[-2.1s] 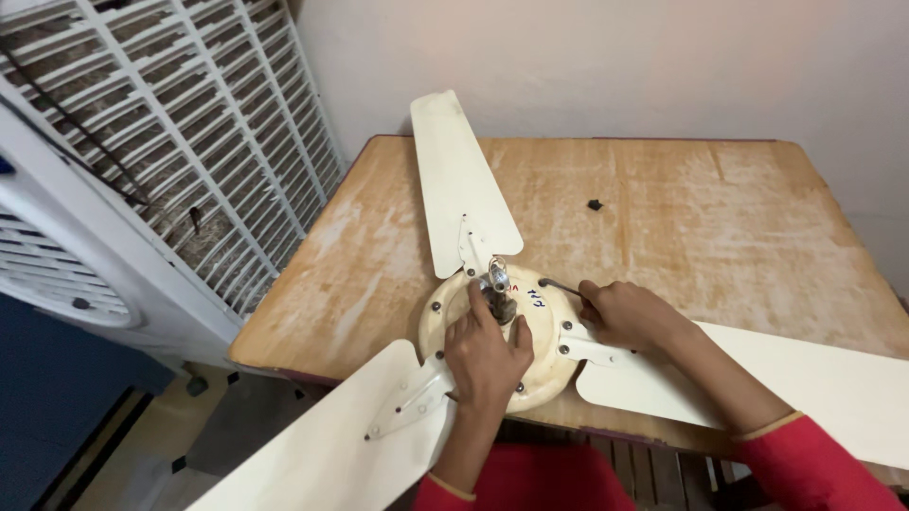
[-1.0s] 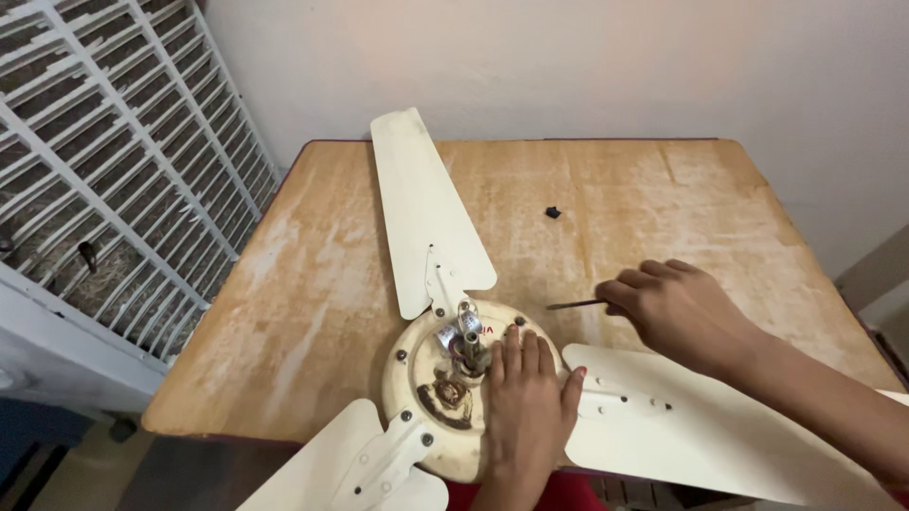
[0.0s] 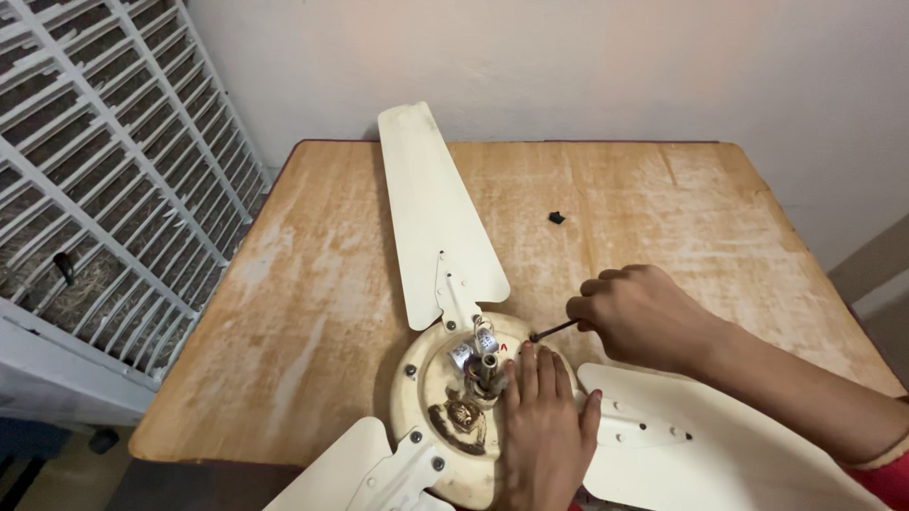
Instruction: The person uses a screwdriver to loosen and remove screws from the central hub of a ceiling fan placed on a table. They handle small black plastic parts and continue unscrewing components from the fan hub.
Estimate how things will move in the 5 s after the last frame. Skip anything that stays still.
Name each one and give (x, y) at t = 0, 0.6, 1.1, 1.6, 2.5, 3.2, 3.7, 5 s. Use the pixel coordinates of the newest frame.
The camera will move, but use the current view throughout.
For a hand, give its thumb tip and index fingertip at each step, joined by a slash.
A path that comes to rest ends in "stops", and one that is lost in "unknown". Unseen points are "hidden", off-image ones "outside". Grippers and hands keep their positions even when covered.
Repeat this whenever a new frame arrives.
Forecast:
black-handled screwdriver: (572, 322) (549, 324) hidden hidden (549, 333) (554, 320) (545, 327) hidden
left hand: (598, 394)/(551, 355) (595, 393)/(549, 358) (595, 397)/(553, 361) (599, 407)/(557, 365) (596, 403)/(558, 360) (594, 396)/(549, 356) (595, 396)/(552, 360) (550, 336)/(533, 325)
right hand: (592, 322)/(585, 320) (588, 328)/(570, 314) (555, 334)/(567, 328) (556, 331)/(562, 329) (589, 328)/(582, 322) (588, 310)/(582, 313) (579, 322)/(571, 308) (554, 324)/(565, 305)

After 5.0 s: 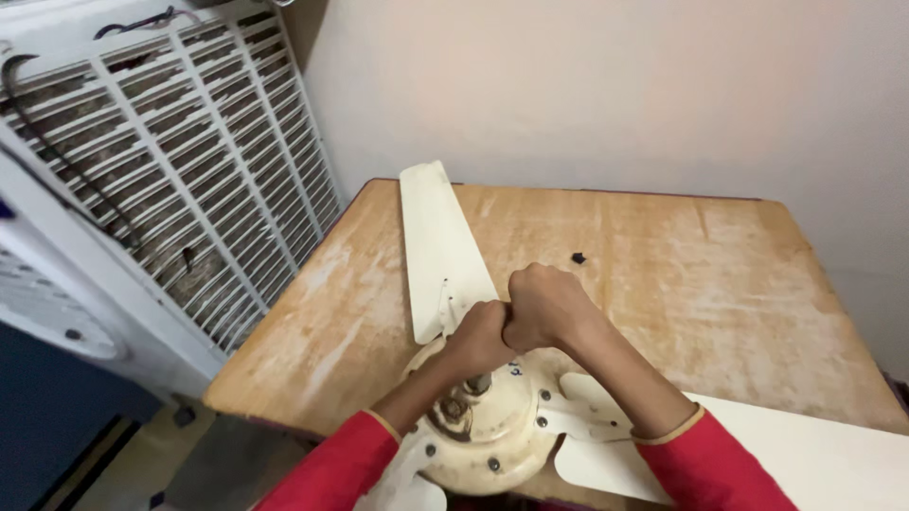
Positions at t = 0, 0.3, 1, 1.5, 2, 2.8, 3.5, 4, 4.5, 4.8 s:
black-handled screwdriver: hidden (514, 314) (522, 303) (530, 288) (532, 293) (524, 284) (525, 283) (523, 283) (513, 282) (514, 285)
left hand: (526, 342)/(515, 333) (517, 322)/(521, 321) (506, 316)/(521, 316) (514, 317)/(523, 317) (518, 321)/(524, 321) (516, 317)/(523, 317) (516, 320)/(522, 322) (523, 308)/(514, 305) (500, 311)/(501, 312) (509, 319)/(514, 318)
right hand: (523, 329)/(536, 315) (523, 306)/(531, 302) (527, 305)/(518, 286) (524, 288)/(527, 276) (530, 291)/(522, 282) (527, 280)/(512, 257) (527, 285)/(523, 262) (530, 293)/(526, 270) (503, 290)/(518, 290) (511, 277)/(526, 271)

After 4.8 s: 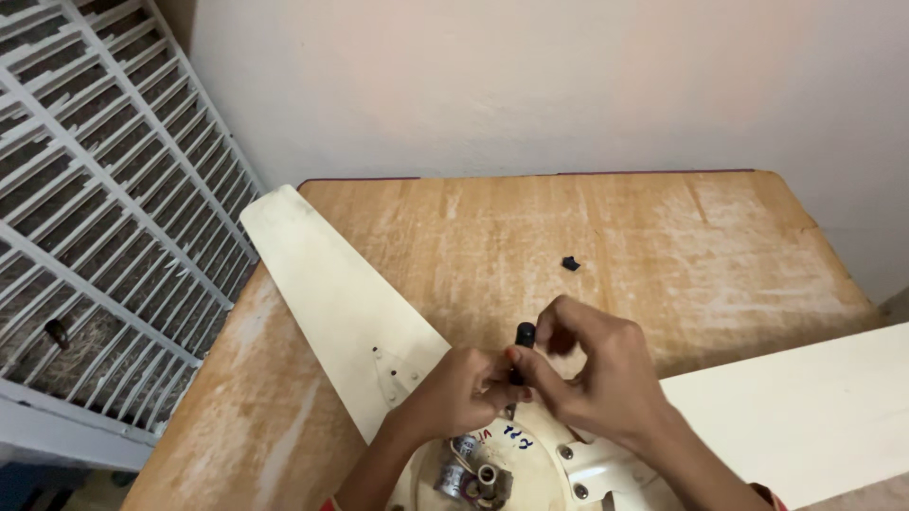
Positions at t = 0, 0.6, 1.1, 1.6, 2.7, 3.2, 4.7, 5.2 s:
black-handled screwdriver: (521, 355) (518, 356) (521, 357) (531, 358) (520, 357) (519, 348) (508, 372) (536, 378)
left hand: (517, 395)/(522, 390) (511, 382)/(524, 374) (506, 384)/(526, 376) (527, 390)/(529, 384) (517, 390)/(523, 382) (518, 385)/(520, 380) (510, 406)/(489, 393) (521, 401)/(518, 372)
right hand: (522, 355)/(542, 345) (541, 353)/(513, 329) (545, 360)/(517, 336) (536, 358)/(550, 340) (530, 359)/(513, 351) (511, 356)/(517, 335) (517, 389)/(511, 365) (531, 370)/(542, 345)

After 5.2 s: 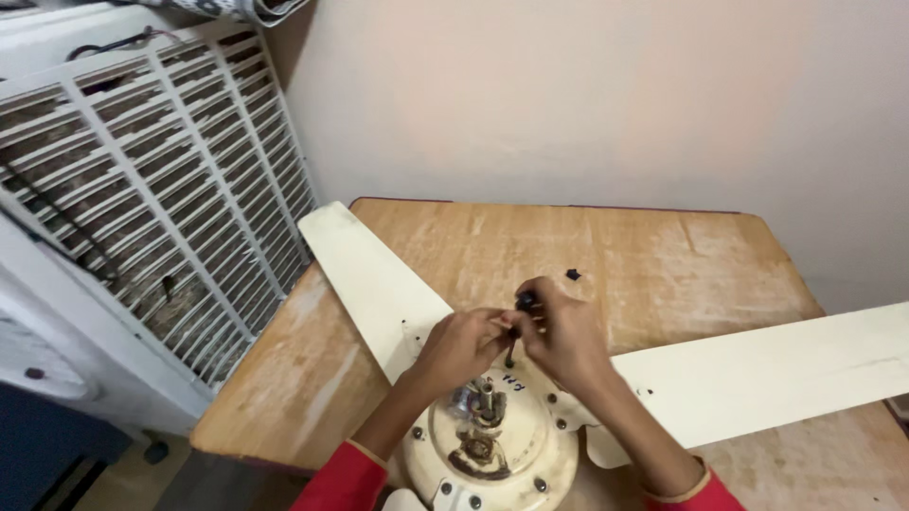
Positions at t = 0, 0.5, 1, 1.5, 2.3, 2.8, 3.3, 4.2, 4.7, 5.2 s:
black-handled screwdriver: (518, 321) (453, 350) (407, 331) (426, 314) (440, 318) (445, 318) (439, 319) (432, 317) (435, 318) (455, 303)
left hand: (507, 338)/(507, 322) (433, 377)/(437, 343) (397, 364)/(398, 339) (418, 338)/(425, 319) (430, 338)/(436, 326) (434, 338)/(439, 322) (430, 340)/(442, 329) (428, 342)/(442, 337) (431, 342)/(445, 333) (436, 327)/(458, 312)
right hand: (515, 310)/(523, 294) (457, 348)/(461, 322) (405, 323)/(404, 303) (426, 306)/(423, 288) (443, 316)/(439, 298) (464, 317)/(439, 306) (439, 324)/(428, 310) (436, 308)/(412, 301) (444, 317)/(422, 306) (458, 297)/(452, 283)

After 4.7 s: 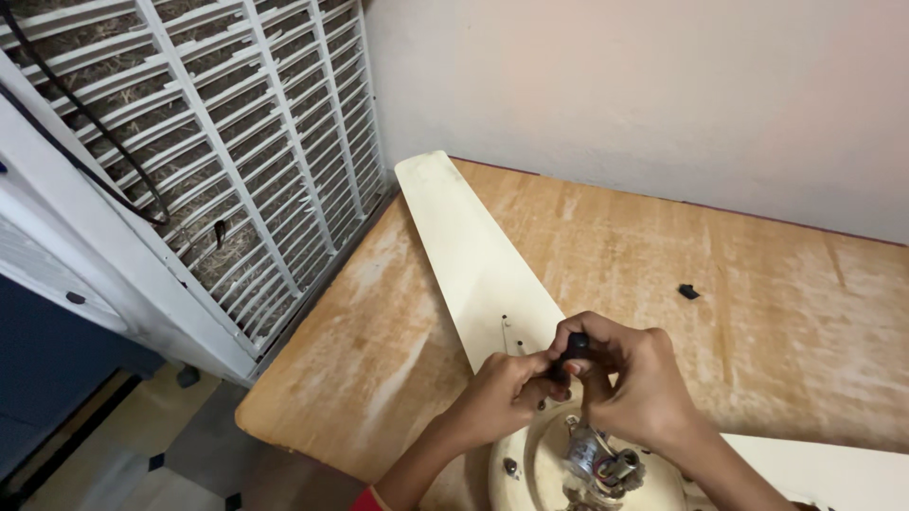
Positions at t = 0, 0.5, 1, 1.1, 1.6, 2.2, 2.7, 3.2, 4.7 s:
black-handled screwdriver: (565, 361) (601, 352) (615, 347) (618, 347) (620, 349) (607, 353) (611, 362) (596, 354) (580, 355)
left hand: (549, 385)/(567, 376) (565, 373)/(597, 359) (578, 364)/(606, 355) (579, 365)/(610, 352) (581, 368)/(605, 356) (579, 375)/(605, 363) (576, 383)/(592, 369) (580, 372)/(594, 369) (567, 381)/(577, 371)
right hand: (586, 368)/(560, 351) (612, 348)/(607, 328) (636, 341)/(626, 324) (640, 342)/(630, 324) (641, 350)/(629, 329) (613, 357)/(602, 332) (582, 339)/(598, 343) (614, 346)/(591, 330) (581, 358)/(579, 325)

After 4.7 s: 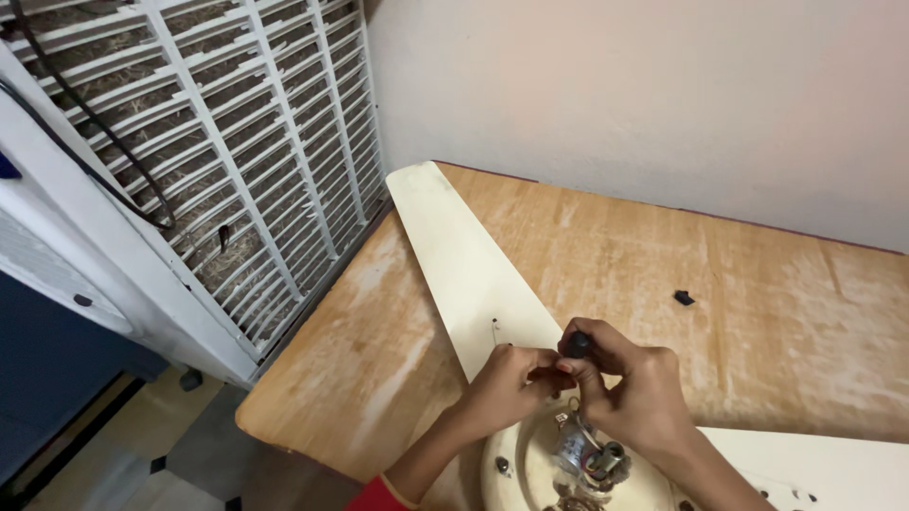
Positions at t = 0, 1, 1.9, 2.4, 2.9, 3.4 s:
right hand: (573, 358)/(571, 326) (564, 346)/(586, 322) (568, 346)/(572, 316) (586, 343)/(574, 316) (592, 339)/(578, 305) (582, 343)/(582, 311)

